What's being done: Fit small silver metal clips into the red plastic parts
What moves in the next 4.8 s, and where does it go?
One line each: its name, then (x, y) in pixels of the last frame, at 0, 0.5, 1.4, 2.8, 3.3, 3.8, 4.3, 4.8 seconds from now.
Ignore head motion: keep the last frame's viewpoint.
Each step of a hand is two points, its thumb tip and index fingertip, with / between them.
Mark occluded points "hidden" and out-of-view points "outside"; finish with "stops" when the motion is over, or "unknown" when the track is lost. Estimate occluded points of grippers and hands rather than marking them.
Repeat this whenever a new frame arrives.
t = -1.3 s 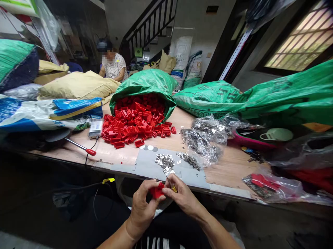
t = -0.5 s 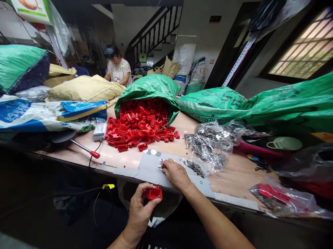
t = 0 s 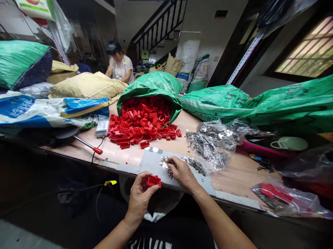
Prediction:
red plastic part: (153, 182) (156, 183) (159, 186) (159, 182) stops
left hand: (158, 185)/(151, 175) (161, 187)/(158, 178) (162, 190)/(163, 180) (162, 187)/(160, 170) (163, 187)/(162, 170) stops
right hand: (169, 164)/(167, 164) (162, 176)/(165, 179) (164, 180)/(165, 180) (168, 189)/(164, 188) (168, 192)/(164, 191) (167, 191)/(165, 192) stops

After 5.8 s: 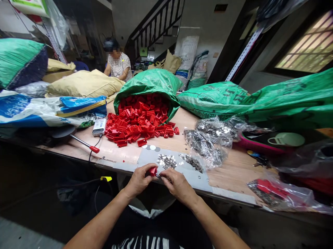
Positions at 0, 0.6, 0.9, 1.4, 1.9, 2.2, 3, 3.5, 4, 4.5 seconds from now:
red plastic part: (153, 171) (152, 171) (152, 171) (152, 171) (152, 172) (153, 173) (156, 177) (158, 179) (158, 180) (146, 191)
left hand: (157, 178)/(159, 167) (156, 177)/(159, 169) (157, 177)/(159, 170) (157, 178)/(158, 171) (156, 178)/(158, 171) (156, 178)/(159, 170) (153, 170)/(156, 172) (154, 172)/(157, 173) (155, 174)/(156, 175) (148, 184)/(145, 188)
right hand: (163, 177)/(159, 177) (163, 177)/(159, 177) (163, 177)/(159, 177) (162, 176)/(158, 177) (161, 178)/(159, 178) (161, 177)/(158, 178) (164, 182)/(159, 170) (164, 180)/(157, 175) (159, 187)/(159, 180) (156, 180)/(155, 173)

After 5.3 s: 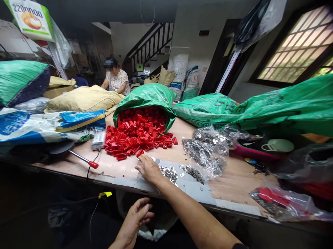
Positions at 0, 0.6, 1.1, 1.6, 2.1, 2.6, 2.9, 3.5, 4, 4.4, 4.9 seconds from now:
red plastic part: (140, 153) (156, 209) (156, 197) (158, 199) (159, 203) (161, 206) (162, 210) (156, 204) (149, 197) (151, 196) (154, 192)
small yellow-handled metal pick: hidden hidden hidden (174, 196) (175, 200) (178, 198) (175, 204) (172, 206) (171, 199) (171, 194) (170, 187)
left hand: (148, 202)/(150, 199) (156, 204)/(156, 194) (160, 203)/(152, 190) (162, 206)/(159, 188) (164, 208)/(160, 192) (166, 210)/(164, 195) (168, 215)/(167, 200) (159, 209)/(155, 197) (154, 199)/(148, 186) (153, 198)/(148, 184) (155, 192)/(152, 178)
right hand: (137, 168)/(138, 159) (171, 203)/(167, 199) (184, 175)/(184, 175) (172, 196)/(170, 196) (169, 198)/(164, 200) (167, 199)/(171, 198) (167, 205)/(171, 203) (166, 204)/(167, 203) (170, 182)/(169, 183) (171, 179)/(170, 180) (164, 190)/(163, 193)

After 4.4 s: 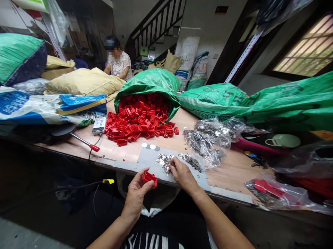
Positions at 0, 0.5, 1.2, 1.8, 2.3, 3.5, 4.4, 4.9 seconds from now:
red plastic part: (150, 179) (154, 176) (154, 176) (152, 172) (152, 173) (154, 179) hidden hidden
small yellow-handled metal pick: (170, 179) (169, 173) (167, 173) (159, 177) (158, 178) hidden hidden hidden
left hand: (152, 181)/(148, 169) (155, 176)/(152, 163) (156, 177)/(155, 166) (155, 178)/(158, 166) (156, 179)/(159, 170) (150, 172)/(155, 173) (147, 200)/(151, 187) (130, 153)/(129, 142)
right hand: (171, 166)/(170, 167) (163, 175)/(162, 177) (164, 177)/(160, 171) (162, 178)/(158, 177) (162, 178)/(158, 178) (160, 182)/(154, 176) (183, 162)/(182, 158) (184, 159)/(183, 159)

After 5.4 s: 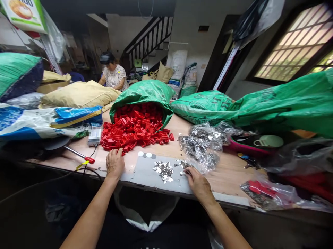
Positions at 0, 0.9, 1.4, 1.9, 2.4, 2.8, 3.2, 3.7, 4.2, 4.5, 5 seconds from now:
red plastic part: (119, 151) (155, 193) (156, 191) (155, 190) (154, 193) (153, 193) (153, 194) (155, 197) (156, 204) stops
small yellow-handled metal pick: hidden hidden (183, 167) (178, 180) (169, 191) (169, 191) (168, 191) (171, 193) (170, 197) (170, 201) (169, 201)
small silver metal clip: hidden hidden hidden (169, 182) (163, 189) (159, 189) (159, 191) hidden hidden hidden hidden
left hand: (123, 156)/(123, 148) (157, 191)/(155, 183) (156, 188)/(157, 180) (154, 187)/(154, 180) (159, 198)/(156, 183) (158, 198)/(156, 184) (158, 200)/(155, 185) (159, 202)/(157, 188) (160, 207)/(163, 194) (164, 214)/(164, 198) (161, 212)/(158, 199)
right hand: (187, 173)/(184, 172) (179, 167)/(176, 164) (177, 164)/(175, 162) (170, 181)/(169, 180) (166, 191)/(164, 193) (163, 192)/(158, 193) (162, 193)/(161, 193) (163, 192)/(166, 194) (163, 200)/(165, 198) (164, 204)/(166, 200) (164, 207)/(164, 201)

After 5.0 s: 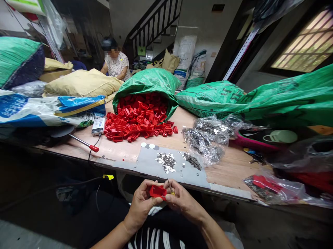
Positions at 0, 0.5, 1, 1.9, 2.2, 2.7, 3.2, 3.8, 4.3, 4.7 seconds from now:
red plastic part: (158, 192) (152, 183) (152, 180) (157, 180) (157, 181) (153, 176) (158, 180) (151, 167) stops
small yellow-handled metal pick: (171, 191) hidden hidden (172, 177) (171, 177) (173, 175) (169, 179) (160, 173) (158, 173) (157, 173)
left hand: (163, 200)/(161, 188) (157, 187)/(154, 178) (157, 184)/(153, 175) (161, 185)/(159, 175) (161, 185)/(160, 174) (158, 180)/(155, 168) (162, 185)/(162, 176) (152, 172)/(156, 161) (153, 173)/(157, 162) (153, 173)/(156, 164)
right hand: (167, 196)/(166, 191) (170, 166)/(168, 167) (173, 164)/(172, 164) (162, 174)/(165, 178) (162, 174)/(166, 179) (165, 175)/(166, 177) (162, 180)/(166, 179) (163, 175)/(160, 173) (161, 174)/(157, 173) (161, 174)/(157, 174)

